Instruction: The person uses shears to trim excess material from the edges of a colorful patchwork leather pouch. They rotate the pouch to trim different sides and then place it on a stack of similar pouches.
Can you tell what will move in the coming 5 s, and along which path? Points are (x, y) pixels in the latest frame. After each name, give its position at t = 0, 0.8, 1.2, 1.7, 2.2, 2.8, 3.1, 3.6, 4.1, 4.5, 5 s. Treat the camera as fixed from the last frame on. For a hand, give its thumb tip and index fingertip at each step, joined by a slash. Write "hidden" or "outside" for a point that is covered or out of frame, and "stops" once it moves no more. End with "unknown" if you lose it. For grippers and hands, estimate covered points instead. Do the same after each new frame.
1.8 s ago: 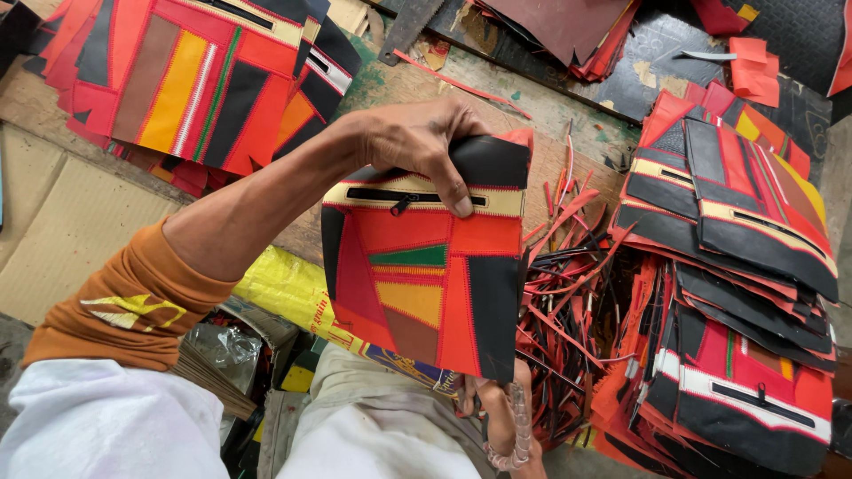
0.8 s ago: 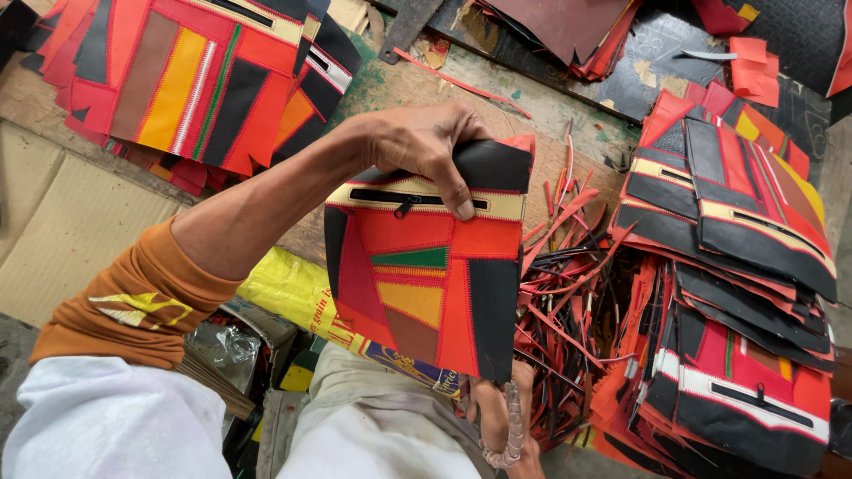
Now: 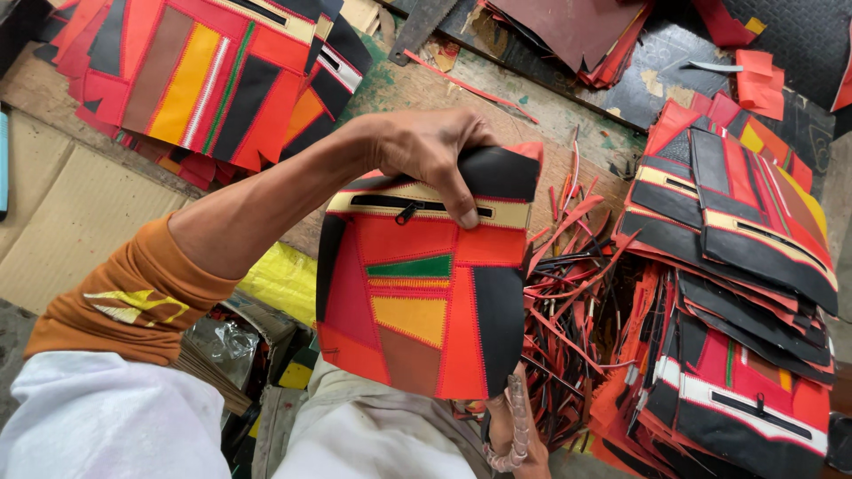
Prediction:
patchwork leather pouch panel with zipper: (426, 273) (429, 293) (429, 293) (430, 294) (428, 299) (437, 324) (435, 325) (434, 334) (435, 332) (418, 298) (428, 297)
large shears with wrapped handles: (516, 389) (516, 443) (517, 445) (517, 445) (515, 446) (533, 413) (529, 412) (529, 399) (527, 396) (572, 318) (571, 273)
left hand: (466, 228)/(475, 206) (469, 245)/(481, 222) (470, 246)/(476, 223) (471, 247)/(474, 221) (489, 227)/(495, 224) (491, 257)/(508, 250) (489, 262)/(501, 254) (492, 275)/(499, 269) (490, 275)/(497, 267) (476, 270)/(493, 257) (522, 260)/(524, 263)
right hand: (487, 375)/(494, 348) (495, 377)/(505, 351) (494, 376)/(502, 354) (493, 376)/(499, 358) (493, 375)/(496, 360) (498, 376)/(497, 366) (499, 378)/(495, 370) (500, 374)/(494, 370) (490, 363)/(484, 359) (540, 326)/(522, 348) (518, 287)/(521, 291)

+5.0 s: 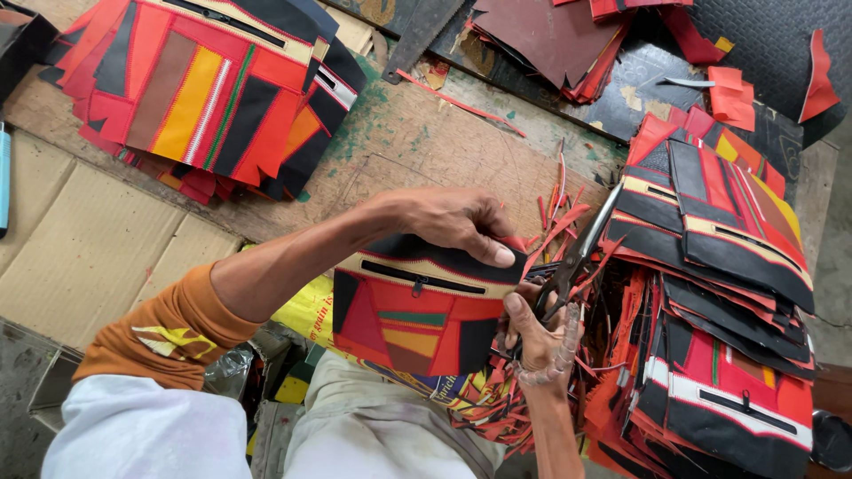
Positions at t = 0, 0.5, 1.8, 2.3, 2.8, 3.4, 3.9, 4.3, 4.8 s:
patchwork leather pouch panel with zipper: (423, 306) (437, 283) (431, 213) (416, 216) (428, 206) (432, 202) (429, 219) stops
large shears with wrapped handles: (562, 279) (563, 297) (548, 285) (550, 274) (519, 393) (495, 367) (511, 343) stops
left hand: (514, 267)/(516, 271) outside/(480, 435) (415, 259)/(441, 246) (462, 272)/(471, 275) (472, 248)/(480, 238) (485, 253)/(487, 247) (479, 270)/(487, 273) (481, 270)/(486, 262) (482, 271)/(494, 265)
right hand: (511, 295)/(514, 298) (524, 293)/(530, 317) (499, 308)/(504, 332) (505, 291)/(507, 311) (487, 414)/(477, 419) (468, 400)/(463, 396) (480, 362)/(481, 371) (479, 360)/(481, 372) (488, 369)/(480, 374)

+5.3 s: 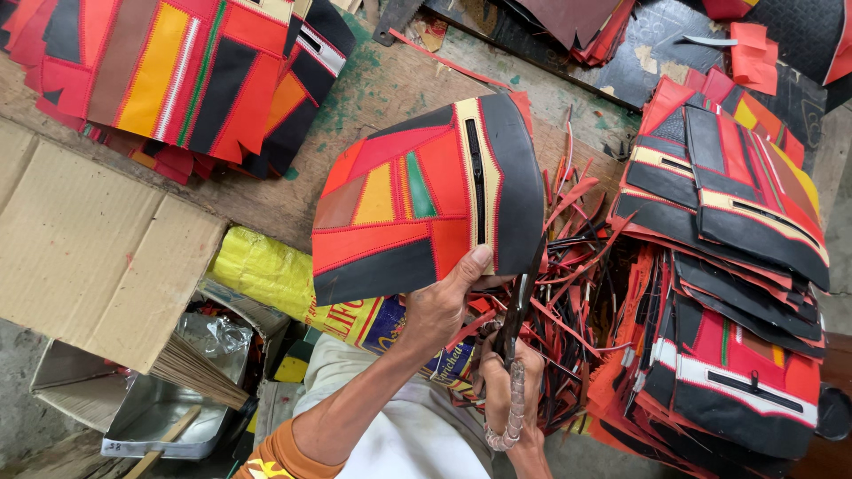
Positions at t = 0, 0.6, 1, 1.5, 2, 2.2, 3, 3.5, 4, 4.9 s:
patchwork leather pouch panel with zipper: (429, 198) (429, 198) (423, 196) (431, 218) (430, 219) (431, 219) (425, 231) (431, 240) (430, 236) (430, 222)
large shears with wrapped handles: (515, 322) (514, 322) (509, 326) (517, 334) (517, 334) (518, 334) (513, 344) stops
left hand: (482, 252)/(491, 243) (480, 254)/(493, 251) (477, 260)/(491, 263) (479, 290)/(488, 295) (472, 283)/(488, 288) (472, 284)/(488, 291) (462, 297)/(485, 297) (462, 308)/(488, 312) (460, 305)/(490, 312) (449, 292)/(469, 289)
right hand: (491, 356)/(483, 360) (489, 352)/(480, 364) (478, 348)/(471, 368) (490, 341)/(479, 338) (491, 357)/(480, 360) (491, 357)/(481, 361) (488, 345)/(477, 354) (493, 350)/(478, 338) (491, 351)/(480, 361) (486, 344)/(477, 360)

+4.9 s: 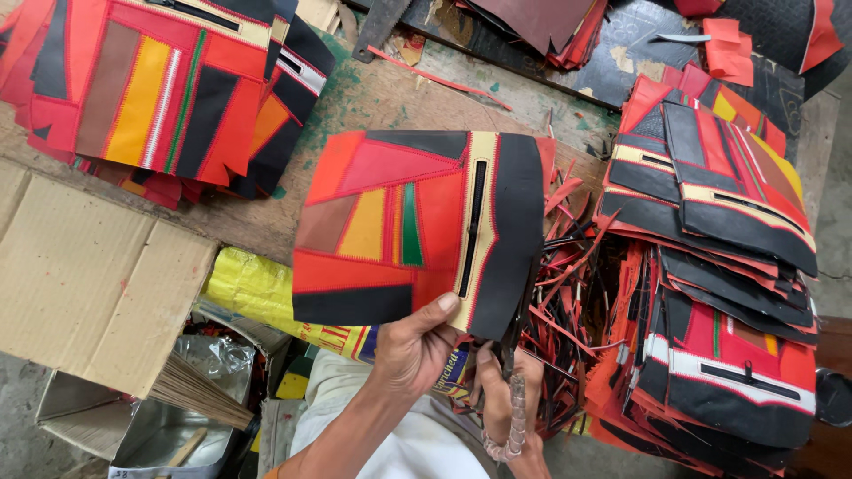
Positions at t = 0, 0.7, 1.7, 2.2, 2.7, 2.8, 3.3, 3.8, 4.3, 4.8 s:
patchwork leather pouch panel with zipper: (421, 232) (422, 244) (423, 245) (426, 245) (427, 256) (428, 257) (429, 258) (431, 258) (424, 261) (431, 269)
left hand: (444, 299)/(463, 295) (444, 308)/(462, 288) (440, 306)/(465, 295) (440, 305)/(463, 294) (444, 319)/(460, 295) (444, 320)/(458, 293) (443, 321)/(457, 298) (440, 319)/(459, 304) (437, 324)/(456, 305) (442, 332)/(457, 310)
right hand: (484, 349)/(476, 366) (486, 342)/(481, 350) (486, 356)/(477, 364) (484, 350)/(474, 371) (499, 347)/(488, 344) (499, 348)/(488, 345) (499, 353)/(484, 354) (495, 352)/(483, 369) (492, 352)/(480, 364) (507, 346)/(494, 345)

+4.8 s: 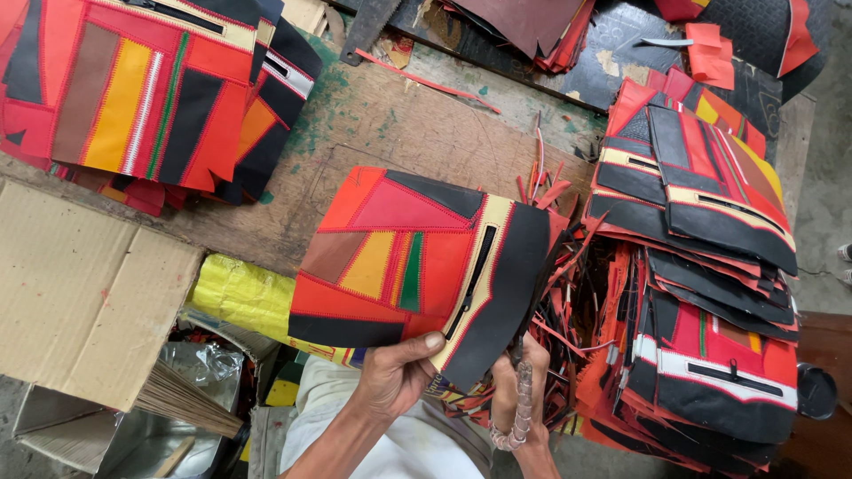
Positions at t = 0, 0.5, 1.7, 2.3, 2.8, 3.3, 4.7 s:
patchwork leather pouch panel with zipper: (422, 273) (424, 272) (418, 283) (419, 282) (417, 280) (378, 205) (454, 257)
large shears with wrapped handles: (518, 354) (520, 353) (523, 348) (525, 348) (528, 337) (552, 321) (579, 264)
left hand: (434, 335)/(448, 313) (432, 333)/(448, 310) (425, 349)/(436, 324) (426, 344)/(433, 330) (420, 339)/(434, 319) (396, 295)/(412, 269) (380, 206)/(392, 188)
right hand: (499, 348)/(486, 347) (493, 343)/(482, 355) (498, 335)/(490, 344) (498, 336)/(492, 356) (508, 333)/(497, 354) (528, 330)/(530, 365) (537, 294)/(538, 285)

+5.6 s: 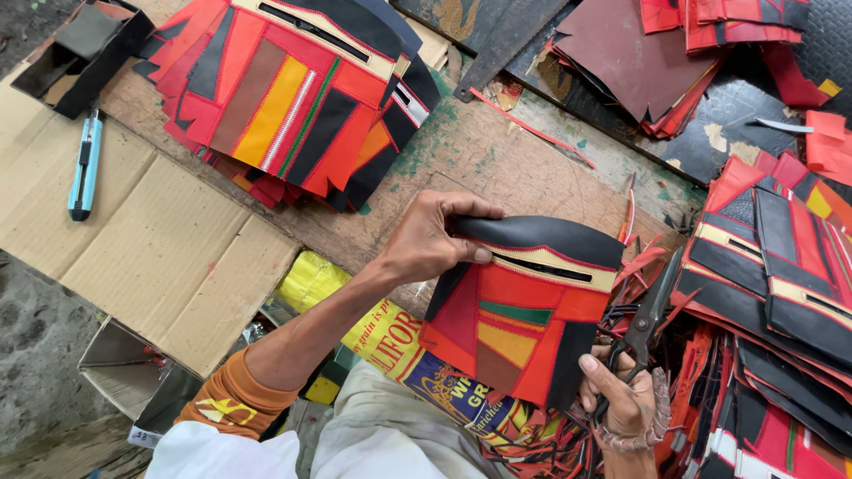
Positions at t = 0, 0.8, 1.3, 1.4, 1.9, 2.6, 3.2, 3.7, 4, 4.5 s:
patchwork leather pouch panel with zipper: (519, 309) (516, 309) (508, 291) (506, 290) (508, 288) (511, 289) (512, 294) (546, 270) (550, 227) (548, 218)
large shears with wrapped handles: (639, 333) (628, 333) (620, 323) (619, 322) (619, 321) (624, 323) (644, 312) (696, 286) (686, 337) (593, 321)
left hand: (489, 258)/(502, 215) (488, 254)/(499, 222) (486, 239)/(506, 186) (487, 238)/(503, 187) (495, 226)/(505, 188) (478, 234)/(502, 186) (469, 262)/(492, 217) (482, 290)/(506, 262) (493, 270)/(507, 240) (522, 270)/(525, 239)
right hand: (590, 360)/(590, 353) (582, 355)/(584, 347) (570, 341)/(574, 336) (570, 340)/(574, 334) (570, 338)/(575, 332) (572, 340)/(579, 334) (593, 334)/(597, 328) (634, 305)/(644, 301) (656, 328)/(630, 327) (553, 322)/(547, 332)

